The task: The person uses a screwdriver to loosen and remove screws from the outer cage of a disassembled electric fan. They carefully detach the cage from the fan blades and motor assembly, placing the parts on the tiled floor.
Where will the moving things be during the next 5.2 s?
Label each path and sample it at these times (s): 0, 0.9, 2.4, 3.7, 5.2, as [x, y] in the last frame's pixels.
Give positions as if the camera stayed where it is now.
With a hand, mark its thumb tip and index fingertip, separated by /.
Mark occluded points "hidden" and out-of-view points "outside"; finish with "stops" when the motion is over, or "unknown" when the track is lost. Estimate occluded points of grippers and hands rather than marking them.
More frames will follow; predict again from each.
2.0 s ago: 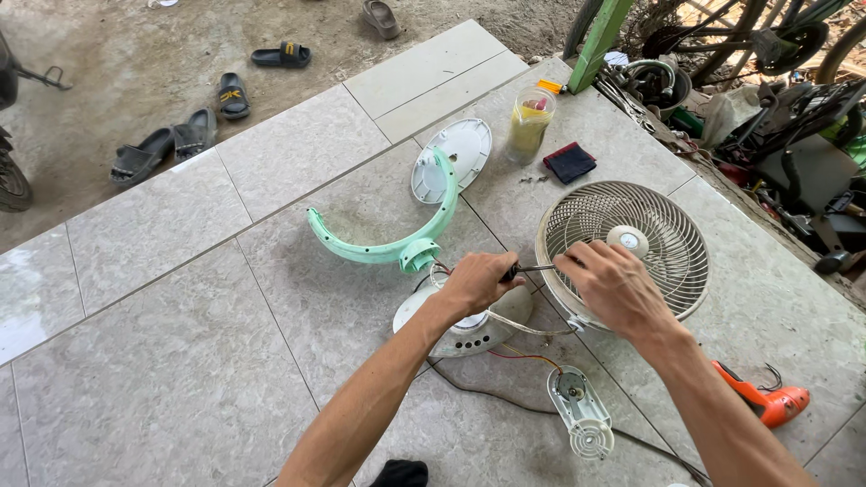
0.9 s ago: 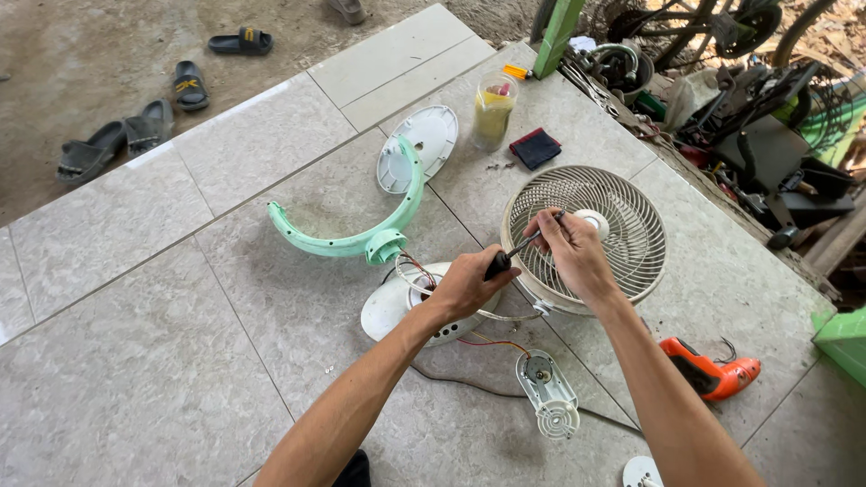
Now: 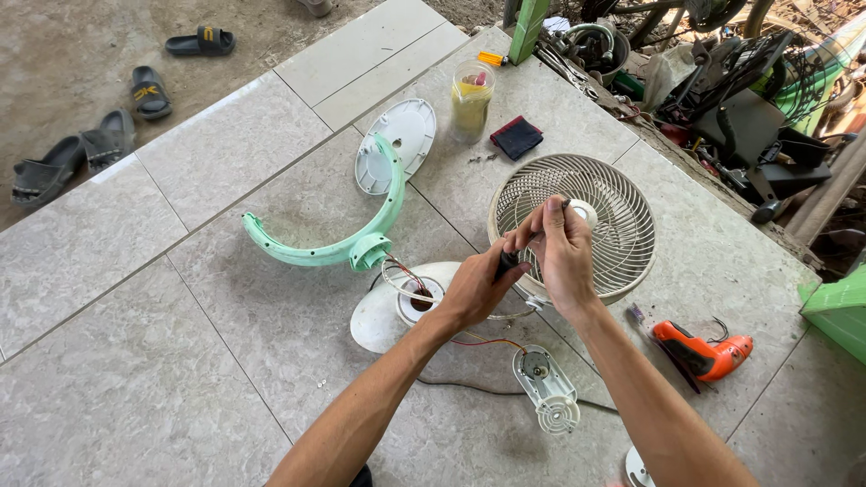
black and red screwdriver: [517, 253] [519, 235] [678, 273] [609, 292] [639, 318]
beige front fan grille: [574, 227] [574, 227] [590, 228] [568, 204] [559, 199]
rear fan cage with green blades: [570, 235] [570, 235] [570, 235] [553, 213] [547, 210]
left hand: [529, 268]/[516, 249] [519, 258]/[514, 239] [648, 290]/[658, 244] [587, 297]/[621, 236] [553, 285]/[600, 245]
right hand: [558, 202]/[535, 228] [519, 242]/[500, 235] [667, 263]/[660, 265] [596, 282]/[592, 285] [625, 314]/[623, 318]

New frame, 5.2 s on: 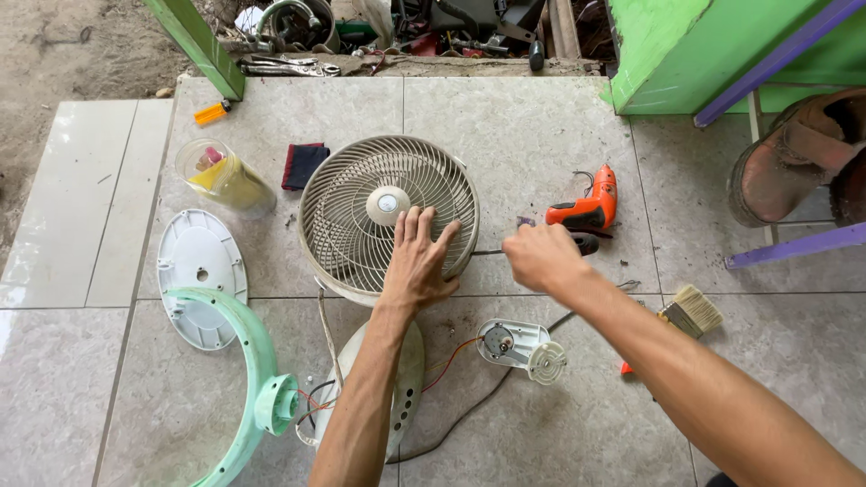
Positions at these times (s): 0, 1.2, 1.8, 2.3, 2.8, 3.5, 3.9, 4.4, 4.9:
black and red screwdriver: [534, 249] [510, 265] [507, 243] [503, 254] [493, 261] [469, 265] [464, 268] [459, 264] [463, 277]
beige front fan grille: [388, 214] [377, 210] [375, 204] [370, 204] [368, 203] [374, 198] [369, 205] stops
rear fan cage with green blades: [388, 223] [379, 221] [378, 216] [373, 214] [370, 212] [375, 207] [372, 214] stops
left hand: [453, 284]/[456, 220] [443, 271]/[435, 219] [441, 265]/[431, 212] [440, 264]/[433, 212] [428, 258]/[428, 215] [432, 278]/[426, 222] [435, 274]/[422, 219] [428, 278]/[416, 224] [428, 286]/[420, 227]
right hand: [523, 256]/[524, 258] [493, 270]/[498, 266] [492, 248]/[504, 249] [482, 256]/[488, 260] [473, 260]/[478, 265] [450, 265]/[453, 260] [447, 270]/[454, 266] [439, 269]/[443, 259] [444, 280]/[461, 280]

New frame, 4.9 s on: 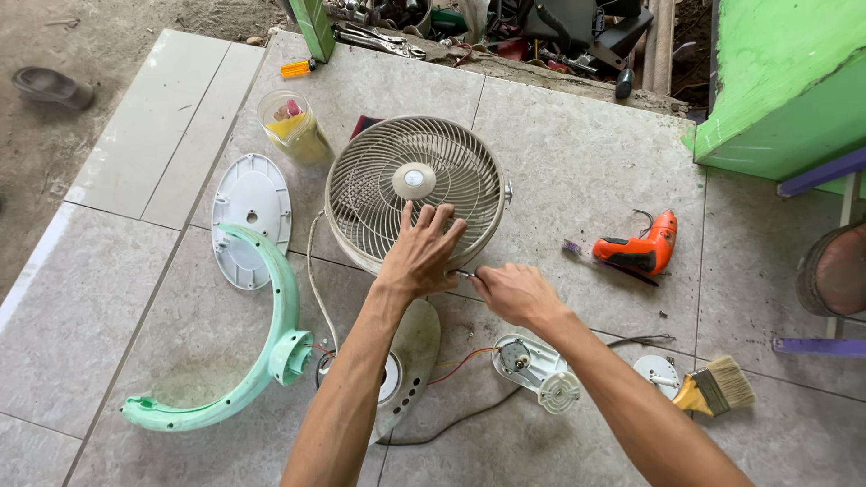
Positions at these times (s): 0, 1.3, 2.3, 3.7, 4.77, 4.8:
black and red screwdriver: [490, 281] [509, 284] [499, 266] [526, 267] [626, 269] [629, 268]
beige front fan grille: [414, 189] [411, 196] [422, 180] [477, 175] [474, 198] [474, 197]
rear fan cage with green blades: [414, 199] [412, 205] [423, 199] [426, 218] stops
left hand: [453, 282]/[460, 222] [436, 291]/[451, 230] [464, 243]/[466, 212] [472, 251]/[459, 210] [496, 287]/[476, 251] [498, 285]/[478, 249]
right hand: [470, 280]/[487, 285] [476, 279]/[485, 275] [484, 252]/[495, 268] [512, 259]/[523, 272] [617, 271]/[615, 267] [618, 270]/[616, 264]

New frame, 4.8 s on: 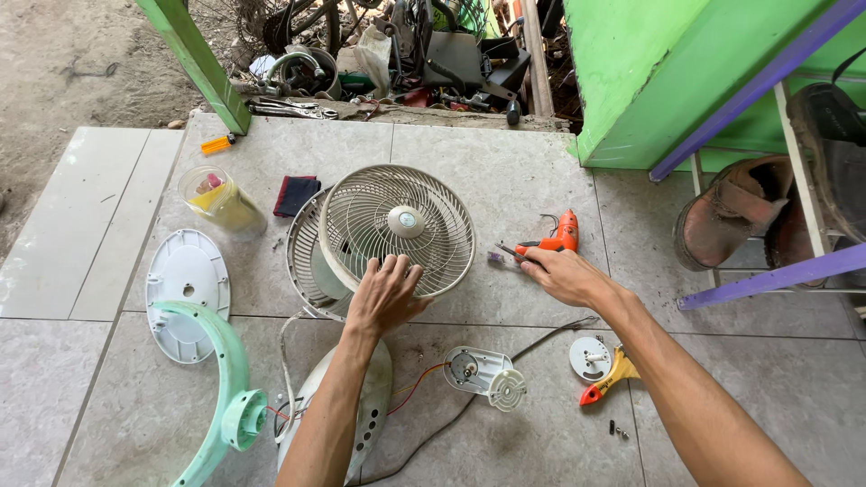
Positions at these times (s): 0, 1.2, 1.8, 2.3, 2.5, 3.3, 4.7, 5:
black and red screwdriver: [530, 261] [573, 271] [579, 278] [593, 295] [591, 289] [587, 305] stops
beige front fan grille: [398, 230] [413, 237] [413, 237] [413, 237] [413, 237] [413, 237] [399, 236] [415, 225]
left hand: [433, 301]/[409, 274] [558, 282]/[550, 276] [566, 285]/[550, 285] [562, 296]/[552, 298] [558, 297]/[547, 293] [515, 298]/[501, 299] [355, 339]/[346, 296] [368, 328]/[366, 286]
right hand: [524, 265]/[524, 261] [587, 288]/[592, 270] [594, 291]/[594, 272] [604, 304]/[602, 289] [604, 298]/[601, 284] [563, 275]/[557, 257] [437, 303]/[418, 271] [454, 284]/[461, 244]

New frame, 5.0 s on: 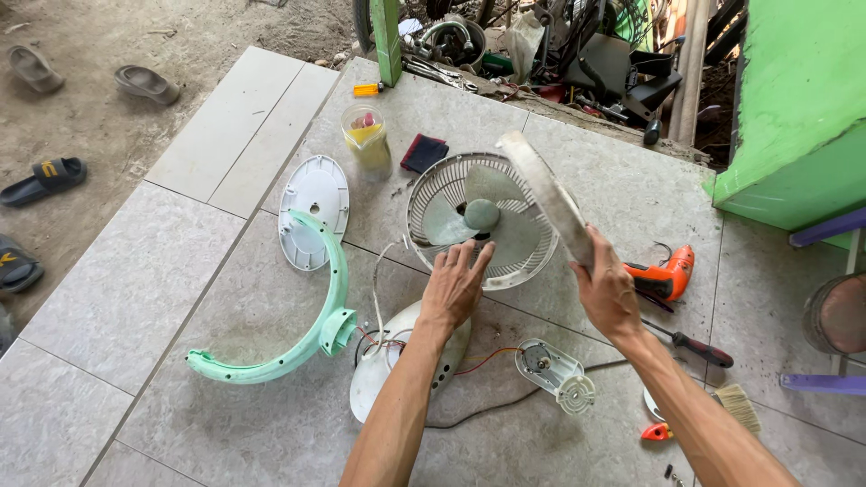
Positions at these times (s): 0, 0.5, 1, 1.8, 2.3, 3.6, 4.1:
beige front fan grille: [548, 200] [644, 225] [649, 245] [635, 211] [615, 194] stops
purple toothbrush: [645, 296] [645, 296] [645, 296] [645, 296] [645, 296] [647, 298] [628, 276]
left hand: [474, 280]/[490, 241] [518, 290]/[533, 256] [550, 292]/[569, 265] [597, 281]/[619, 237] [586, 294]/[603, 257] [585, 310]/[612, 281] [579, 290]/[612, 260]
right hand: [572, 266]/[593, 230] [701, 263]/[711, 246] [737, 272]/[728, 261] [704, 242]/[689, 242] [654, 273]/[652, 264] [654, 303]/[651, 291] [643, 286]/[643, 278]

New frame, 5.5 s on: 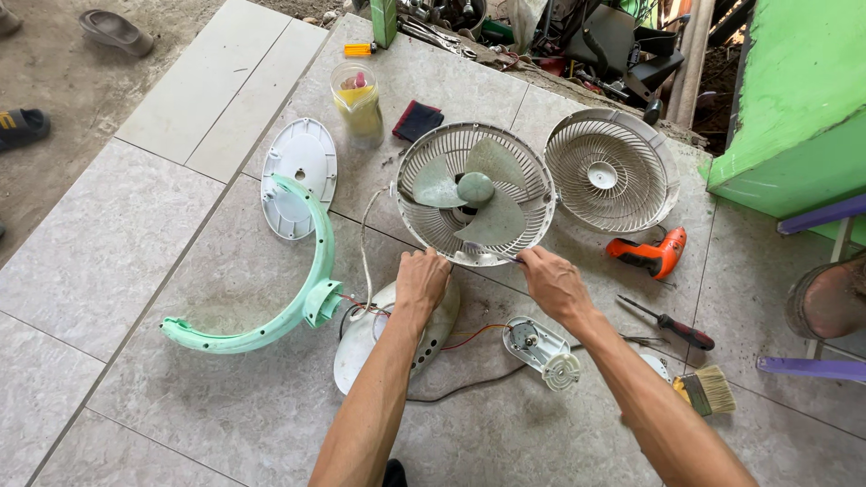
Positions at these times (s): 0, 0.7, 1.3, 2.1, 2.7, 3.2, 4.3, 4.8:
purple toothbrush: [511, 257] [535, 256] [529, 261] [521, 274] [531, 267] [542, 273] [568, 252] [565, 260]
left hand: [447, 276]/[434, 272] [451, 270]/[432, 269] [458, 266]/[435, 271] [453, 267]/[433, 266] [450, 268]/[430, 268] [464, 261]/[466, 264] stops
right hand: [519, 264]/[518, 260] [549, 266]/[548, 261] [541, 272]/[538, 270] [535, 282]/[533, 278] [545, 271]/[542, 270] [553, 281]/[551, 276] [582, 264]/[581, 260] [572, 270]/[570, 263]

